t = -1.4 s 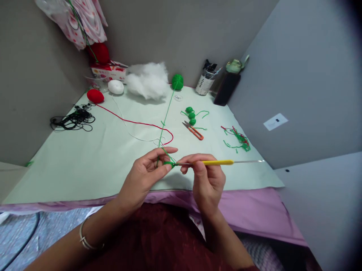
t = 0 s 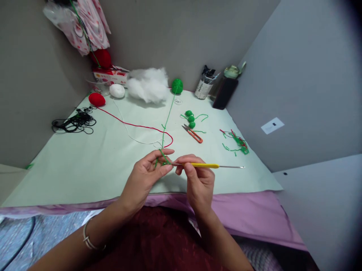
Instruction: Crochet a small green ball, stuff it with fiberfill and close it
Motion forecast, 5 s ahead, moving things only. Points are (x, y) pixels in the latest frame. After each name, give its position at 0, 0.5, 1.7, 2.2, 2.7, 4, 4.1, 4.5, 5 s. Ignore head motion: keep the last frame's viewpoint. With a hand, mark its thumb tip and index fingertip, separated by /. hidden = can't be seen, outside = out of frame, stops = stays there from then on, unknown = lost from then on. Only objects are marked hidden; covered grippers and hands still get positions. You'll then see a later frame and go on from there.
yellow-handled crochet hook: (205, 166) (210, 166) (223, 158) (225, 161) (214, 154) (211, 160) (211, 160) (215, 162) (218, 164)
small green crochet piece: (169, 164) (169, 166) (208, 177) (189, 164) (188, 167) (179, 166) (180, 166) (177, 167) (176, 168)
loose green working yarn: (162, 151) (163, 152) (155, 166) (163, 137) (161, 146) stops
right hand: (184, 161)/(177, 162) (191, 163)/(184, 162) (220, 163)/(211, 171) (209, 156)/(202, 158) (207, 152)/(199, 155) (195, 155)/(189, 157) (195, 155)/(189, 157) (197, 158)/(189, 160) (200, 159)/(193, 160)

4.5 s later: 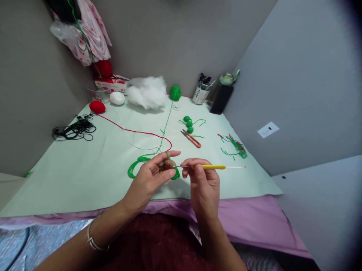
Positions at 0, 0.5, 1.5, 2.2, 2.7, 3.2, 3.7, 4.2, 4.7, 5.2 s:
yellow-handled crochet hook: (213, 167) (216, 169) (211, 165) (210, 165) (201, 201) (210, 176) (213, 169) (212, 164) (215, 177) (216, 183)
left hand: (178, 169)/(180, 153) (177, 169)/(179, 154) (182, 176)/(178, 148) (180, 172)/(171, 145) (180, 175)/(169, 145) (182, 175)/(178, 151) (177, 166)/(179, 154) (178, 172)/(181, 160) (175, 173)/(177, 161) (176, 169)/(179, 158)
right hand: (195, 163)/(188, 165) (199, 164)/(191, 165) (199, 165)/(192, 171) (198, 164)/(192, 169) (183, 182)/(175, 176) (190, 167)/(182, 169) (194, 166)/(187, 167) (198, 163)/(190, 167) (193, 173)/(184, 172) (193, 174)/(185, 172)

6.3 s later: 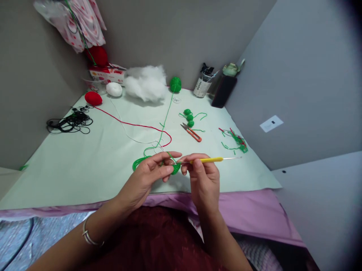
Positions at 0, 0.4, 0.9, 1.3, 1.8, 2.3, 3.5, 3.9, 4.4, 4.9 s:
yellow-handled crochet hook: (209, 160) (216, 169) (213, 166) (195, 191) (211, 160) (216, 170) (207, 168) (212, 158) (195, 200) (210, 173)
loose green working yarn: (160, 152) (161, 151) (162, 150) (162, 154) (164, 154) (162, 152) (169, 153) (168, 153) (163, 148) (167, 151)
left hand: (177, 166)/(181, 155) (176, 167)/(178, 154) (177, 164)/(178, 148) (177, 161)/(181, 151) (178, 167)/(184, 155) (176, 168)/(178, 154) (179, 165)/(180, 154) (177, 168)/(180, 156) (178, 166)/(175, 146) (182, 166)/(182, 151)
right hand: (195, 158)/(187, 160) (193, 166)/(184, 164) (193, 162)/(184, 163) (179, 171)/(174, 164) (194, 159)/(186, 160) (193, 168)/(184, 165) (189, 162)/(183, 161) (197, 157)/(189, 162) (178, 175)/(171, 170) (187, 164)/(180, 162)

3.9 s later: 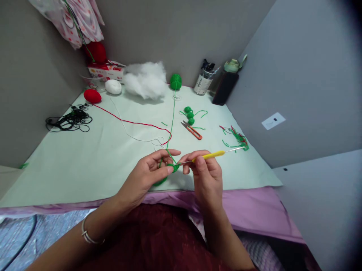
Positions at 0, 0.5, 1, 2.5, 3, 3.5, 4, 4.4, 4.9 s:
yellow-handled crochet hook: (212, 156) (195, 198) (210, 170) (207, 186) (193, 191) (211, 163) (213, 169) (217, 174) (190, 188)
small green crochet piece: (174, 167) (172, 162) (176, 165) (174, 165) (172, 163) (177, 166) (171, 166) (169, 161) (168, 161)
left hand: (176, 166)/(180, 154) (177, 164)/(174, 144) (182, 164)/(182, 149) (176, 163)/(179, 150) (179, 162)/(178, 147) (179, 166)/(182, 153) (175, 166)/(177, 153) (172, 159)/(176, 147) (176, 160)/(177, 146)
right hand: (197, 155)/(189, 160) (178, 173)/(171, 168) (187, 162)/(180, 160) (186, 171)/(178, 165) (177, 171)/(173, 164) (190, 159)/(184, 158) (190, 166)/(180, 164) (194, 166)/(185, 163) (175, 169)/(170, 161)

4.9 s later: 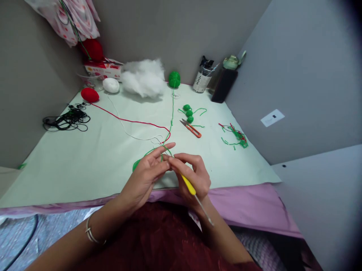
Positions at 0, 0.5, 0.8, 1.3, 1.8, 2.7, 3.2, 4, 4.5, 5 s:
yellow-handled crochet hook: (189, 186) (208, 165) (207, 158) (210, 154) (185, 198) (209, 160) (210, 155) (204, 171) (204, 163) (211, 159)
small green crochet piece: (167, 159) (170, 162) (171, 163) (171, 164) (174, 162) (171, 163) (171, 165) (173, 161) (174, 164) (170, 164)
left hand: (175, 158)/(176, 144) (175, 161)/(177, 144) (176, 165)/(178, 148) (174, 164)/(177, 150) (177, 163)/(175, 146) (174, 159)/(176, 148) (174, 164)/(177, 152) (179, 163)/(175, 143) (177, 163)/(178, 148) (174, 164)/(175, 150)
right hand: (174, 167)/(169, 159) (189, 160)/(182, 158) (192, 157)/(184, 159) (197, 154)/(189, 157) (176, 173)/(168, 166) (191, 158)/(185, 157) (193, 155)/(185, 158) (180, 164)/(174, 160) (185, 158)/(179, 157) (193, 158)/(184, 159)

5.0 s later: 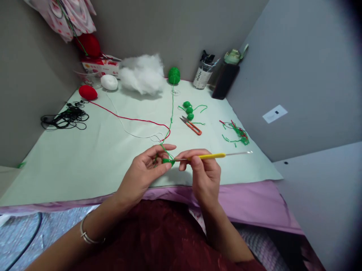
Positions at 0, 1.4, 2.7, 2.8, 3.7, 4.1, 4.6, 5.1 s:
yellow-handled crochet hook: (211, 157) (206, 159) (189, 185) (197, 182) (196, 183) (207, 160) (211, 166) (208, 151)
right hand: (192, 156)/(183, 157) (186, 155)/(180, 154) (175, 166)/(168, 160) (180, 165)/(174, 159) (176, 170)/(168, 164) (189, 157)/(180, 156) (189, 159)/(181, 155) (194, 151)/(186, 154)

